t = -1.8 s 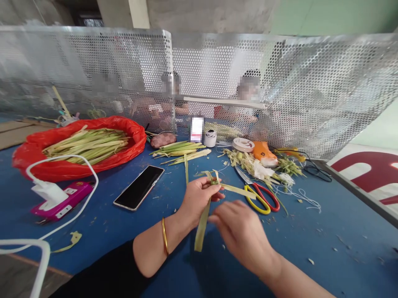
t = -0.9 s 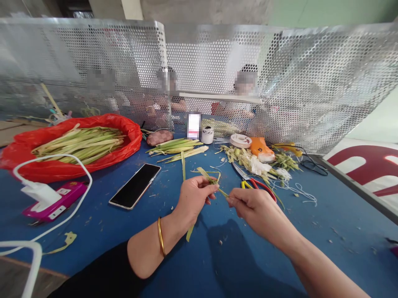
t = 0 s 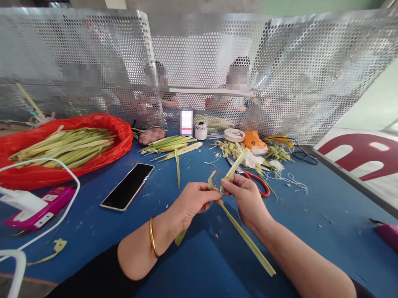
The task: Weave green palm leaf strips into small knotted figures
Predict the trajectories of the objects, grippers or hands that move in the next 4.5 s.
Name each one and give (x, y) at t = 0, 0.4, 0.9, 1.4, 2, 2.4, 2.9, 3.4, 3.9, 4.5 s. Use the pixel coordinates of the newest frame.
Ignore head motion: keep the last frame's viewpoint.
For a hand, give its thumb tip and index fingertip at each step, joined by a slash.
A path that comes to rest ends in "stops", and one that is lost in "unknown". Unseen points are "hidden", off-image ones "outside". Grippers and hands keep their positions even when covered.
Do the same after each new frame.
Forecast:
knotted green palm leaf strips: (220, 197) (221, 200) (221, 197) (223, 203) (224, 207) (226, 207) (223, 204) (222, 202) (223, 205) (209, 179)
left hand: (224, 194)/(223, 197) (227, 197)/(223, 200) (223, 187)/(225, 200) (227, 200)/(227, 213) (232, 210)/(230, 224) (231, 205)/(229, 218) (227, 202)/(227, 209) (228, 198)/(228, 207) (230, 205)/(231, 215) (212, 177)/(219, 180)
right hand: (220, 180)/(227, 188) (222, 178)/(230, 188) (232, 168)/(232, 183) (214, 190)/(217, 194) (214, 189)/(217, 194) (215, 183)/(216, 192) (221, 181)/(220, 177) (225, 178)/(226, 174) (215, 191)/(218, 196) (242, 167)/(236, 169)

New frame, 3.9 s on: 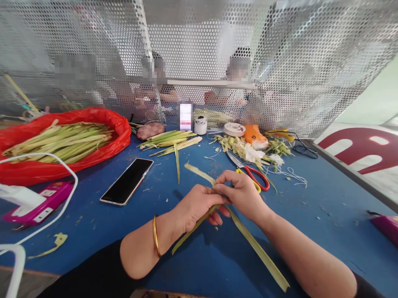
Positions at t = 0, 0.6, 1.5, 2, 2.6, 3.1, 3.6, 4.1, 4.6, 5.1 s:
knotted green palm leaf strips: (223, 199) (209, 173) (209, 172) (209, 173) (207, 174) (206, 173) (221, 189) (214, 179) (223, 184) (230, 181)
left hand: (229, 199)/(231, 208) (211, 171)/(218, 174) (215, 176)/(221, 179) (215, 176)/(218, 178) (214, 173)/(212, 181) (207, 166)/(213, 175) (224, 188)/(226, 197) (216, 173)/(219, 182) (226, 183)/(227, 192) (221, 177)/(215, 167)
right hand: (215, 185)/(217, 190) (242, 160)/(236, 162) (208, 195)/(212, 206) (211, 195)/(217, 207) (220, 184)/(225, 196) (222, 181)/(227, 194) (222, 177)/(228, 188) (218, 176)/(216, 186) (221, 175)/(219, 178) (230, 167)/(232, 179)

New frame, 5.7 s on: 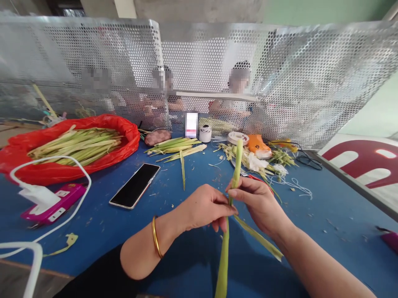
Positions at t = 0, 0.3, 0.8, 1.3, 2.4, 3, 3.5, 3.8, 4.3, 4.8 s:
knotted green palm leaf strips: (229, 207) (214, 188) (208, 180) (216, 185) (210, 179) (226, 191) (218, 185) (219, 185) (220, 184) (222, 183)
left hand: (240, 207)/(231, 220) (219, 182)/(226, 189) (210, 175)/(217, 173) (217, 181)/(225, 181) (216, 177)/(217, 177) (229, 193)/(232, 195) (225, 186)/(226, 188) (226, 186)/(220, 188) (227, 186)/(222, 191) (226, 187)/(223, 190)
right hand: (228, 191)/(230, 195) (229, 203)/(219, 203) (218, 210)/(212, 210) (226, 199)/(221, 202) (224, 197)/(215, 192) (231, 181)/(237, 191) (234, 192)/(230, 195) (246, 192)/(235, 190) (251, 171)/(245, 182) (235, 182)/(234, 191)

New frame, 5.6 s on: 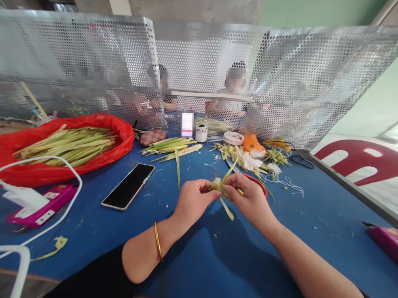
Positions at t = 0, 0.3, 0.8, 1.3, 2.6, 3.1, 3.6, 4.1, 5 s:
knotted green palm leaf strips: (219, 187) (219, 189) (228, 204) (231, 216) (204, 176) (211, 179) (209, 178) (213, 184) (214, 185)
left hand: (223, 192)/(220, 192) (226, 197)/(224, 197) (229, 210)/(224, 216) (235, 229)/(225, 233) (216, 176)/(218, 181) (221, 184)/(222, 186) (215, 179)/(216, 178) (221, 184)/(221, 189) (212, 174)/(220, 180)
right hand: (224, 184)/(226, 189) (226, 186)/(224, 184) (224, 195)/(228, 201) (240, 171)/(242, 178) (212, 193)/(211, 196) (212, 195)/(212, 213) (211, 201)/(215, 220) (210, 196)/(210, 214) (213, 195)/(212, 206)

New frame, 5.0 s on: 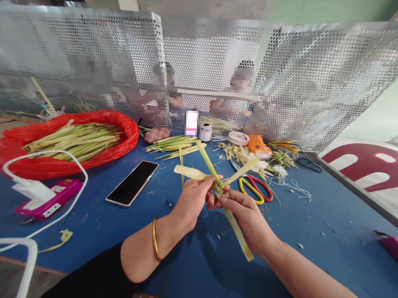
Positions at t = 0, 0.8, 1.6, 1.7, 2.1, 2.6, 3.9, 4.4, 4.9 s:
knotted green palm leaf strips: (220, 185) (221, 184) (218, 185) (218, 185) (216, 182) (227, 196) (230, 199) (238, 212) (238, 213)
left hand: (218, 173)/(226, 180) (223, 182)/(222, 182) (227, 187)/(226, 187) (226, 186)/(226, 187) (221, 181)/(221, 181) (235, 191)/(235, 204) (233, 194)/(233, 200) (244, 211)/(231, 227) (247, 223)/(239, 235)
right hand: (219, 196)/(217, 206) (217, 198)/(216, 209) (234, 182)/(234, 189) (236, 181)/(237, 186) (238, 178)/(238, 183) (231, 182)/(233, 194) (249, 169)/(255, 191) (231, 188)/(233, 198) (227, 190)/(235, 203)

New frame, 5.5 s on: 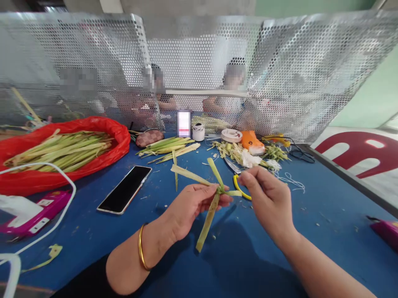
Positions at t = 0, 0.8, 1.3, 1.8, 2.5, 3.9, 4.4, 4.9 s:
knotted green palm leaf strips: (221, 190) (213, 183) (212, 185) (211, 186) (211, 186) (221, 206) (224, 211) (213, 188)
left hand: (221, 185)/(229, 190) (217, 183)/(219, 178) (221, 188)/(216, 188) (219, 186)/(212, 186) (216, 180)/(218, 188) (238, 209)/(230, 230) (241, 217)/(237, 234) (218, 182)/(217, 191)
right hand: (241, 174)/(238, 182) (213, 200)/(217, 216) (218, 193)/(223, 205) (222, 196)/(234, 211) (218, 190)/(221, 200) (218, 195)/(220, 201) (221, 194)/(226, 205) (220, 194)/(227, 207)

